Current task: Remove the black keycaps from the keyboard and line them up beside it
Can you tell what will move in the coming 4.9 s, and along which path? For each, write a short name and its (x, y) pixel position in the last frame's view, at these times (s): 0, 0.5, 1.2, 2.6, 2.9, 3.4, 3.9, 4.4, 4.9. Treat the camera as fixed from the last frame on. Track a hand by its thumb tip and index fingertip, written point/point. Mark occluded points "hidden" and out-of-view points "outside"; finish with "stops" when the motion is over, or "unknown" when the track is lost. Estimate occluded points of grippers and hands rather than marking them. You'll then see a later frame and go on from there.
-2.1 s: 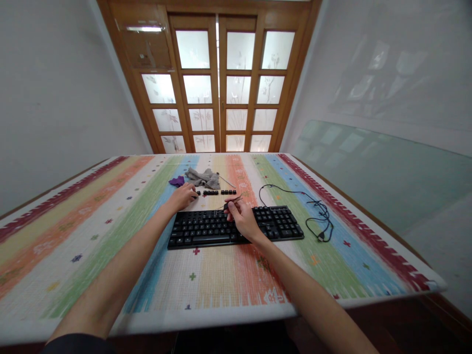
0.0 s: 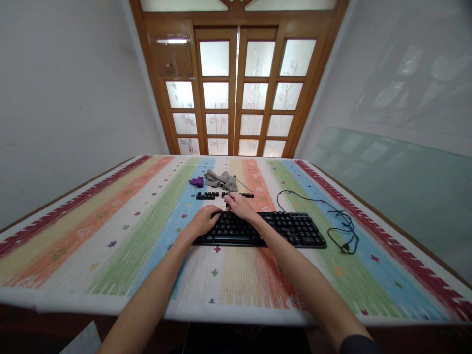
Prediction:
keycap puller: (228, 201) (240, 199) (250, 204) (256, 204) (255, 204) (257, 204) (244, 209) (234, 205) (233, 202)
black keycap: (227, 209) (235, 205) (245, 209) (218, 197) stops
left hand: (220, 215)/(225, 215) (229, 219)/(229, 206) (230, 212)/(230, 209) (218, 199)/(219, 200) (218, 199)/(218, 200) (216, 200)/(219, 196) (221, 206)/(223, 207) (223, 213)/(226, 214) (223, 213)/(226, 215)
right hand: (224, 198)/(226, 205) (237, 198)/(233, 201) (249, 205)/(244, 206) (254, 204)/(247, 205) (253, 204)/(247, 205) (255, 203)/(248, 204) (241, 211)/(237, 212) (230, 209)/(228, 212) (229, 198)/(231, 205)

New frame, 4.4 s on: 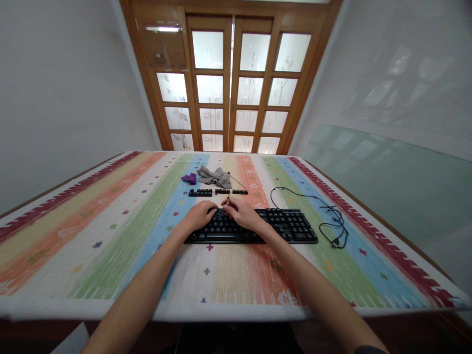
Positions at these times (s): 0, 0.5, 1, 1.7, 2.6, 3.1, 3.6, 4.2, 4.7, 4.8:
keycap puller: (226, 202) (226, 198) (232, 195) (245, 202) (250, 201) stops
black keycap: hidden (226, 206) (228, 201) (239, 208) (214, 197) stops
left hand: (216, 210)/(219, 211) (216, 210)/(219, 211) (225, 217)/(227, 204) (230, 216)/(231, 214) (214, 200)/(215, 199) (214, 196)/(215, 196) (214, 196)/(214, 196) (213, 196)/(217, 190) (209, 198)/(212, 191) (208, 198)/(211, 192)
right hand: (222, 206)/(221, 209) (222, 194)/(224, 202) (229, 196)/(227, 198) (243, 204)/(237, 206) (248, 201)/(241, 202) stops

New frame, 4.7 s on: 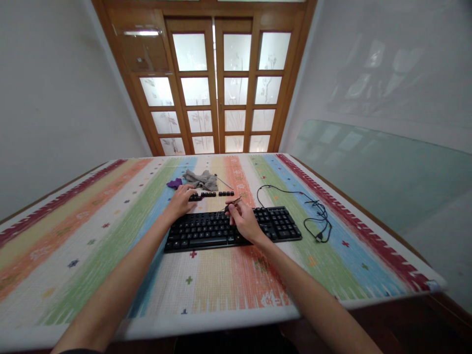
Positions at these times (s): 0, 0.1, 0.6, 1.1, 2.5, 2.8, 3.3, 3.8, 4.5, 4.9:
keycap puller: (233, 203) (232, 203) (226, 207) (223, 204) (215, 202) (218, 196) (227, 199) (233, 203) (240, 197) (240, 199)
black keycap: hidden hidden hidden hidden (215, 211) (218, 206) (223, 205) (219, 215) (205, 203) (205, 201)
left hand: (195, 203)/(198, 195) (193, 203)/(196, 197) (199, 212)/(199, 215) (205, 212)/(204, 217) (204, 207)/(201, 212) (204, 207)/(203, 212) (216, 221)/(218, 209) (219, 220)/(219, 216) (207, 207)/(207, 209) (206, 205)/(206, 205)
right hand: (229, 204)/(225, 205) (227, 205)/(224, 206) (222, 208)/(220, 209) (218, 204)/(218, 207) (212, 200)/(211, 207) (215, 197)/(214, 203) (225, 200)/(222, 202) (232, 202)/(228, 205) (237, 198)/(232, 201) (237, 198)/(232, 202)

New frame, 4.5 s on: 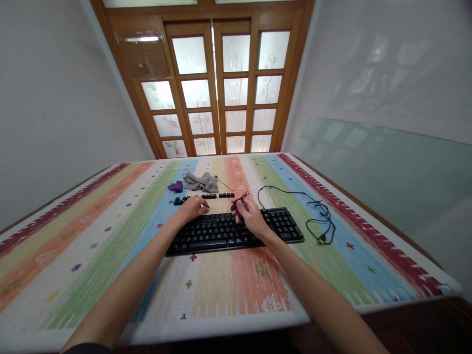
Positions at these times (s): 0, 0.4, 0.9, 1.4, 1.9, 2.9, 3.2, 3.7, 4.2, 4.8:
keycap puller: (240, 200) (239, 201) (239, 200) (238, 201) (238, 201) (239, 202) (238, 201) (239, 200) (234, 203) (220, 207)
left hand: (208, 210)/(208, 211) (207, 207)/(207, 208) (205, 203)/(205, 204) (204, 202)/(204, 202) (200, 203)/(201, 199) (203, 202)/(203, 198) (200, 203)/(199, 199) (199, 203)/(198, 198) (207, 210)/(206, 210) (214, 224)/(218, 221)
right hand: (236, 200)/(232, 203) (236, 201)/(232, 204) (235, 201)/(232, 204) (235, 201)/(231, 205) (235, 201)/(232, 205) (235, 201)/(232, 204) (235, 202)/(231, 205) (236, 201)/(232, 204) (229, 206)/(226, 207) (216, 213)/(214, 214)

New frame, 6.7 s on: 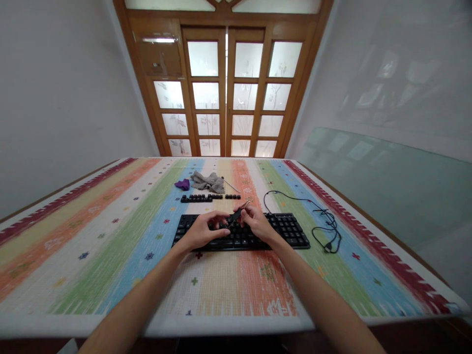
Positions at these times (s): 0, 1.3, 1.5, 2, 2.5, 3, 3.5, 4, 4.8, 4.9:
keycap puller: (242, 208) (244, 205) (248, 203) (254, 201) (254, 201) (254, 201) (253, 201) (245, 206) (232, 205) (234, 204)
black keycap: (227, 225) (215, 202) (214, 204) (217, 205) (217, 202) stops
left hand: (230, 231)/(230, 218) (215, 205)/(212, 200) (215, 206)/(213, 203) (217, 210)/(216, 210) (216, 207)/(216, 207) (215, 202)/(214, 203) (214, 202)/(216, 200) (213, 202)/(214, 199) (222, 212)/(219, 217) (221, 212)/(219, 217)
right hand: (240, 210)/(233, 213) (241, 206)/(236, 206) (246, 203)/(240, 204) (251, 200)/(245, 202) (250, 201)/(244, 202) (250, 201)/(245, 203) (249, 201)/(244, 203) (241, 211)/(237, 211) (228, 209)/(227, 214) (230, 206)/(230, 213)

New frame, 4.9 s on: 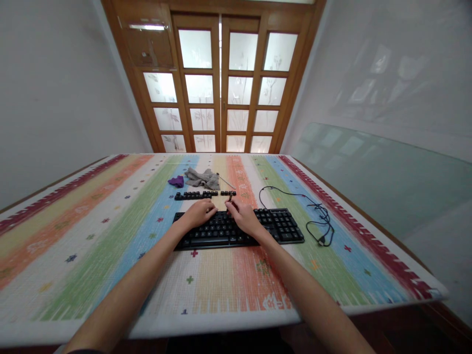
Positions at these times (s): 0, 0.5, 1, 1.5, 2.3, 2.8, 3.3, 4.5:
keycap puller: (229, 201) (230, 200) (239, 195) (234, 201) (236, 202) (240, 200) (242, 198) (244, 197)
black keycap: hidden (229, 212) (234, 202) (229, 206) (230, 207) (227, 208) (216, 201) (213, 196)
left hand: (217, 209)/(214, 214) (216, 209)/(214, 214) (223, 213)/(227, 203) (222, 218)/(223, 210) (226, 215)/(227, 209) (229, 213)/(228, 209) (214, 205)/(217, 204) (212, 197)/(216, 197)
right hand: (225, 203)/(225, 210) (226, 197)/(228, 206) (238, 195)/(232, 196) (233, 202)/(229, 202) (236, 202)/(230, 201) (239, 199)/(234, 201) (242, 198)/(239, 203) (242, 195)/(239, 199)

